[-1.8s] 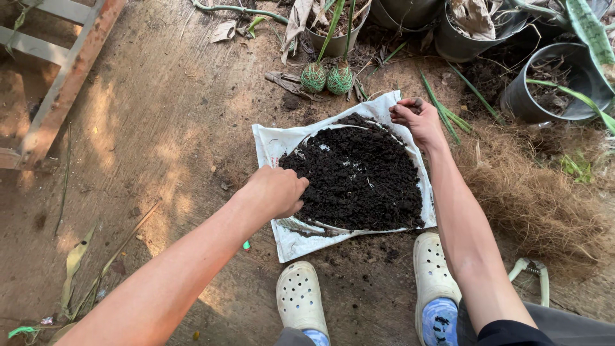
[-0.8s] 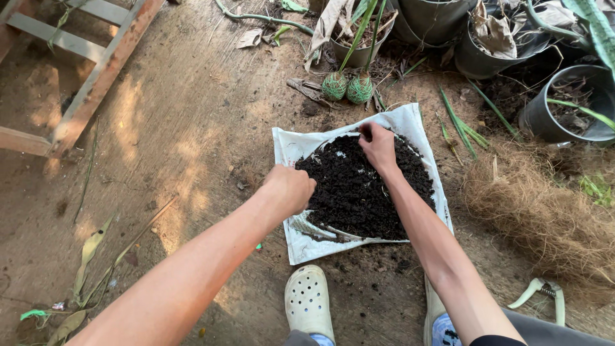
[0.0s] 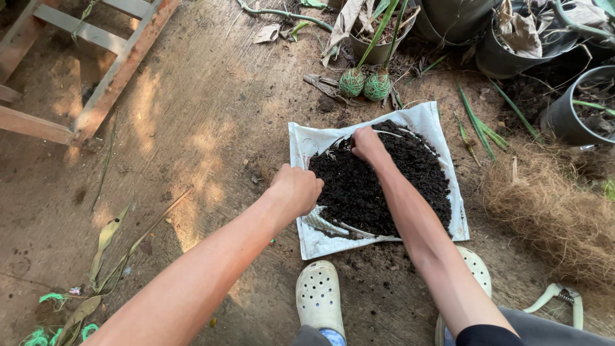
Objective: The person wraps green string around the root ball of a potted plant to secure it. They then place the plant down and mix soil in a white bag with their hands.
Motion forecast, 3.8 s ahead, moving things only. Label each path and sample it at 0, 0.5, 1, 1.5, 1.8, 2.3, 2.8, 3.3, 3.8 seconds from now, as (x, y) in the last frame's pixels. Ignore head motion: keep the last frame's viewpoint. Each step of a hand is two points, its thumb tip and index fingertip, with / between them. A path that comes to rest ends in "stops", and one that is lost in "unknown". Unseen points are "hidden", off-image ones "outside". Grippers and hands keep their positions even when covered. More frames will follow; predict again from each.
right hand: (357, 149)/(357, 145) (365, 133)/(366, 128) (360, 140)/(361, 135) (329, 175)/(329, 168) (328, 174)/(328, 176) (333, 160)/(334, 155) (329, 179)/(327, 171) (342, 161)/(343, 158) (332, 170)/(330, 166)

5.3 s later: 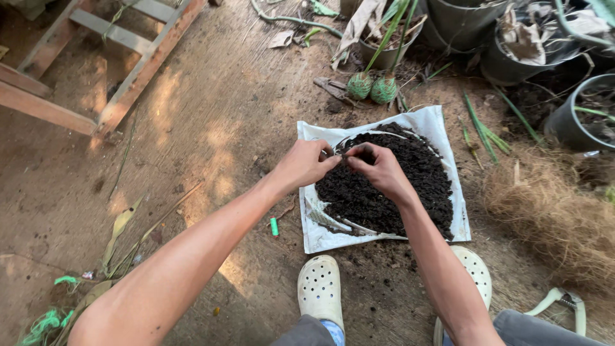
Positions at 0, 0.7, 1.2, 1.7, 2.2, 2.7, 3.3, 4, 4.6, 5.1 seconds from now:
small thin brown root piece: hidden hidden hidden hidden hidden hidden hidden hidden (428, 228) (386, 236)
left hand: (339, 162)/(329, 156) (324, 172)/(327, 165) (310, 211)/(308, 203) (305, 220)/(305, 207) (311, 226)/(312, 211) (315, 223)/(315, 209) (318, 221)/(318, 209) (322, 216)/(321, 205) (365, 234)/(362, 223) (382, 242)/(381, 233)
right hand: (350, 161)/(348, 156) (418, 156)/(420, 148) (429, 194)/(424, 191) (436, 239)/(447, 232) (444, 234)/(445, 225) (438, 267)/(438, 245) (445, 251)/(446, 244) (418, 247)/(424, 242) (430, 244)/(428, 244) (396, 242)/(387, 239)

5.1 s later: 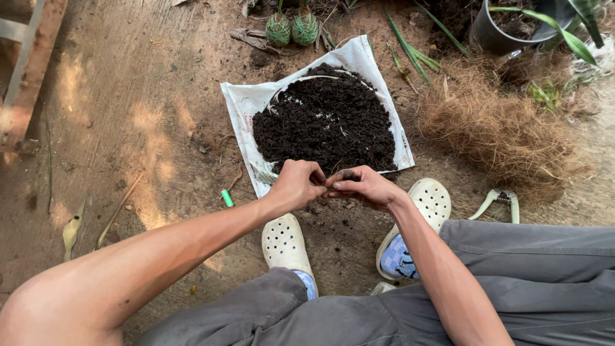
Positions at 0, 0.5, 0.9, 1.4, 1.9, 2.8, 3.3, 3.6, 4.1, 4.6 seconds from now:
left hand: (324, 188)/(322, 179) (319, 200)/(317, 183) (309, 239)/(313, 221) (295, 211)/(296, 203) (291, 208)/(291, 197) (283, 201)/(282, 191) (283, 200)/(282, 190) (282, 200)/(283, 190) (282, 199)/(279, 187) (267, 186)/(267, 177)
right hand: (337, 184)/(330, 184) (328, 188)/(329, 188) (356, 202)/(357, 200) (359, 161)/(362, 168) (344, 158)/(353, 159) (316, 175)/(325, 166) (312, 165)/(315, 167) (313, 168)/(317, 166) (333, 156)/(325, 152) (326, 142)/(318, 143)

